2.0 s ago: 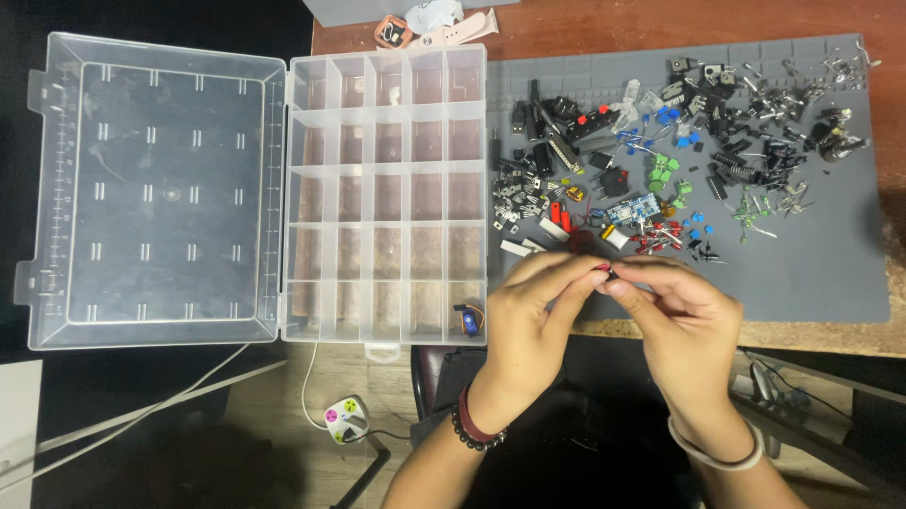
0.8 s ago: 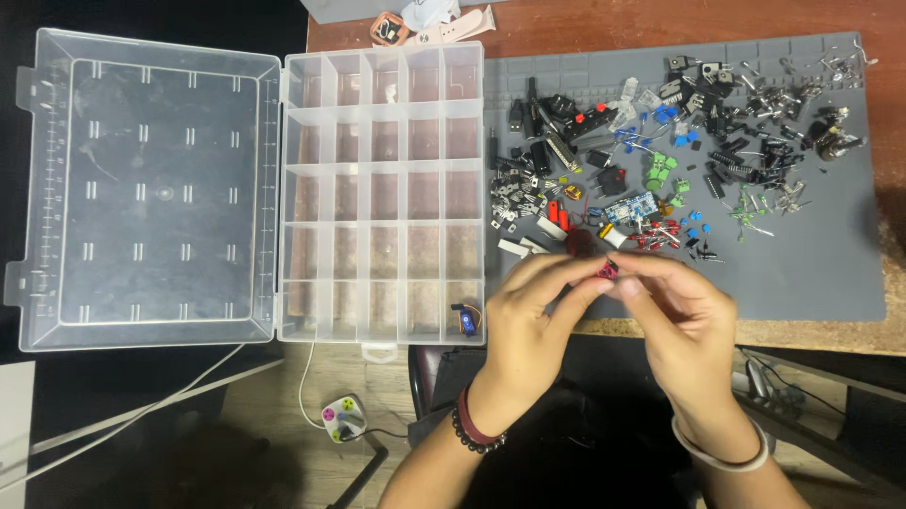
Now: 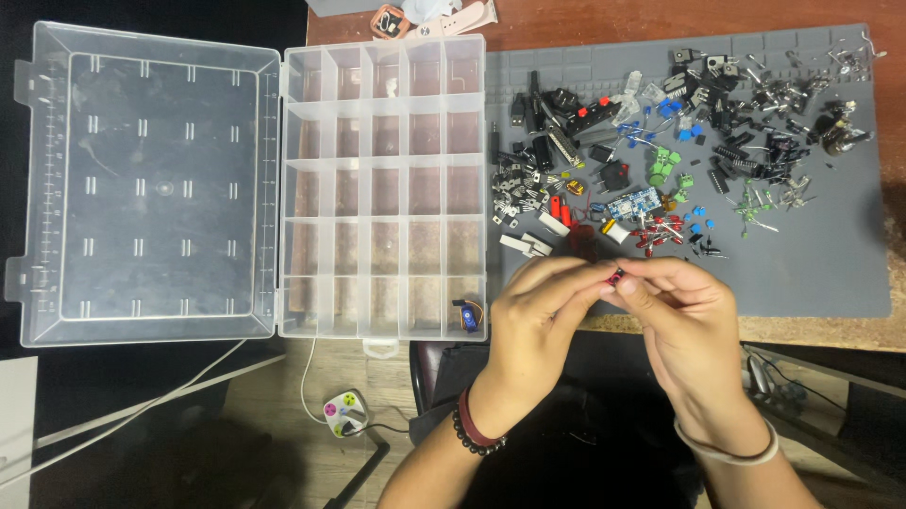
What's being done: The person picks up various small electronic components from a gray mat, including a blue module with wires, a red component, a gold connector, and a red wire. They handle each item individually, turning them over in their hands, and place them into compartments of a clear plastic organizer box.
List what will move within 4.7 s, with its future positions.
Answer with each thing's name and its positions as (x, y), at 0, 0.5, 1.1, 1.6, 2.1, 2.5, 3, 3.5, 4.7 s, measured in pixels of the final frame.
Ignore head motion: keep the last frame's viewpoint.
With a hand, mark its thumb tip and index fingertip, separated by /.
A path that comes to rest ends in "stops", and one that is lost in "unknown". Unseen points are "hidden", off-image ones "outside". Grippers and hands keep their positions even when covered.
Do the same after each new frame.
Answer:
small red and black component: (617, 277) (615, 278) (613, 274) (615, 278) (613, 274) (616, 273) (618, 275) (621, 274) (597, 271)
left hand: (600, 287)/(612, 266) (609, 296)/(606, 260) (604, 288)/(605, 260) (599, 289)/(614, 273) (612, 293)/(608, 263) (601, 285)/(613, 265) (597, 287)/(614, 266) (600, 286)/(618, 262) (588, 268)/(589, 250)
right hand: (624, 286)/(624, 266) (633, 283)/(625, 265) (624, 292)/(632, 275) (621, 293)/(634, 280) (626, 283)/(632, 266) (625, 282)/(633, 269) (624, 281)/(632, 270) (629, 282)/(645, 250) (606, 270)/(603, 247)

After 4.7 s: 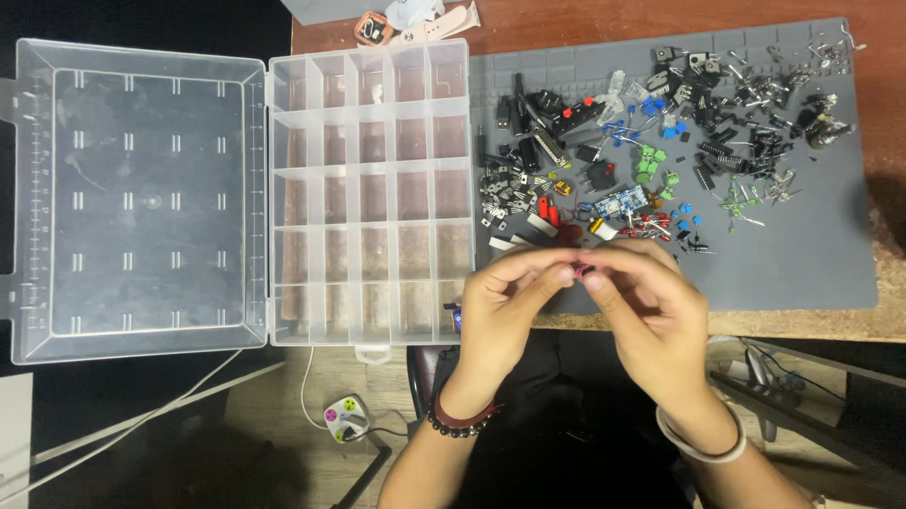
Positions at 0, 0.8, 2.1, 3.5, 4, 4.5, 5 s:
left hand: (574, 269)/(574, 251) (595, 279)/(587, 243) (586, 278)/(580, 251) (576, 287)/(587, 263) (579, 290)/(582, 261) (578, 290)/(588, 265) (588, 286)/(589, 261)
right hand: (591, 270)/(587, 248) (596, 273)/(605, 260) (586, 279)/(593, 264) (597, 281)/(606, 267) (597, 289)/(595, 265) (589, 298)/(598, 269) (591, 278)/(601, 253)

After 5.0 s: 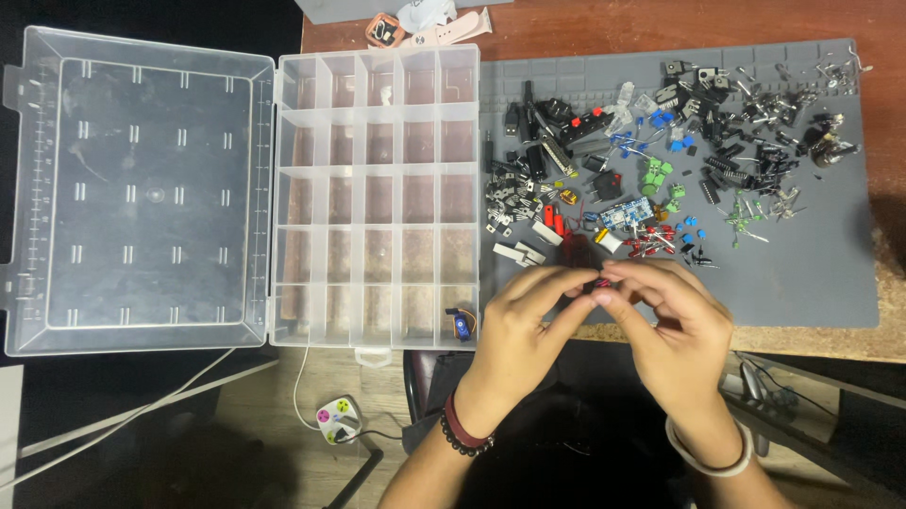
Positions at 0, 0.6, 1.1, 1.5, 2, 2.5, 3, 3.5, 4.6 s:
small red and black component: (602, 284) (608, 285) (603, 288) (607, 297) (606, 295) (603, 299) stops
left hand: (593, 296)/(596, 272) (598, 297)/(602, 274) (589, 299)/(601, 277) (591, 303)/(604, 286) (590, 298)/(612, 288) (592, 301)/(600, 318) (579, 290)/(595, 318) (601, 323)/(606, 293) (598, 322)/(605, 293)
right hand: (596, 288)/(607, 264) (609, 298)/(631, 271) (608, 295)/(614, 276) (614, 300)/(616, 291) (614, 312)/(635, 282) (601, 308)/(608, 282) (591, 310)/(602, 290) (601, 313)/(611, 293) (602, 306)/(610, 294)

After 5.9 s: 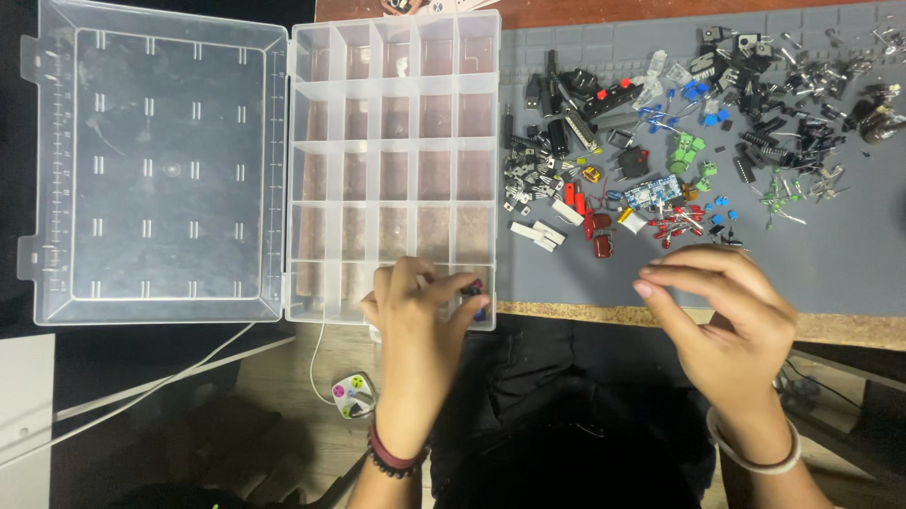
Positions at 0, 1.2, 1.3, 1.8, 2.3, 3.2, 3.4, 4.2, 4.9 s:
small red and black component: (471, 288) hidden hidden (480, 272) stops
gold wire-wound ring inductor: (592, 174) (596, 181) (601, 194) (636, 273) (625, 274) (628, 275) (624, 282) (640, 244) (656, 251)
left hand: (485, 302)/(478, 276) (510, 279)/(505, 262) (523, 276)/(521, 255) (623, 289)/(620, 267) (597, 291)/(609, 288) (602, 285)/(613, 267) (597, 284)/(610, 266) (607, 267)/(609, 238) (639, 260)/(654, 235)
right hand: (641, 275)/(646, 275) (599, 192)/(603, 182) (612, 202)/(613, 194) (644, 278)/(640, 266) (635, 282)/(630, 276) (636, 282)/(627, 274) (632, 287)/(624, 279) (644, 255)/(651, 248) (651, 262)/(659, 250)

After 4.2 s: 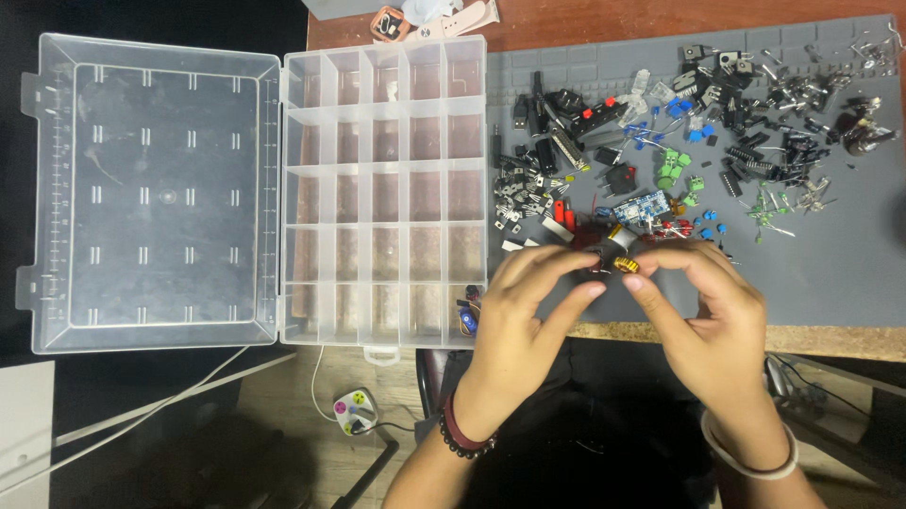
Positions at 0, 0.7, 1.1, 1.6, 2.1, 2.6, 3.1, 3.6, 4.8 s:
gold wire-wound ring inductor: (626, 264) (640, 272) (638, 277) (626, 293) (625, 294) (628, 295) (629, 294) (624, 288) (637, 291)
left hand: (594, 288)/(595, 259) (625, 280)/(638, 256) (622, 280)/(630, 270) (603, 284)/(624, 266) (621, 322)/(621, 284) (609, 302)/(620, 291) (619, 302)/(620, 282) (613, 296)/(613, 276) (614, 308)/(620, 279)
right hand: (632, 274)/(638, 267) (640, 280)/(647, 268) (637, 283)/(639, 273) (630, 298)/(625, 284) (632, 298)/(629, 288) (635, 296)/(634, 288) (637, 302)/(637, 287) (615, 309)/(651, 275) (638, 297)/(641, 279)

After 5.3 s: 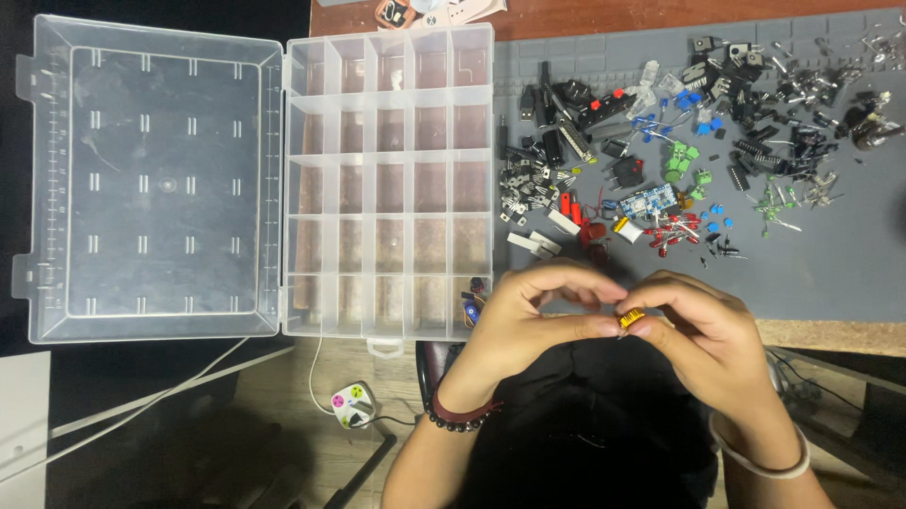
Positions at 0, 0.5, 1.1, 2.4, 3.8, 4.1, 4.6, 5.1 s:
gold wire-wound ring inductor: (631, 318) (641, 343) (646, 322) (643, 336) (631, 321) (610, 304) stops
left hand: (616, 330)/(619, 295) (627, 354)/(632, 310) (633, 335)/(626, 300) (623, 332)/(621, 317) (623, 329)/(624, 299) (593, 311)/(598, 292) (600, 311)/(600, 291) (597, 309)/(610, 294)
right hand: (633, 323)/(625, 314) (633, 357)/(633, 331) (641, 334)/(625, 315) (644, 343)/(627, 337) (624, 339)/(643, 319) (605, 317)/(617, 299) (604, 310)/(621, 304) (594, 321)/(610, 292)

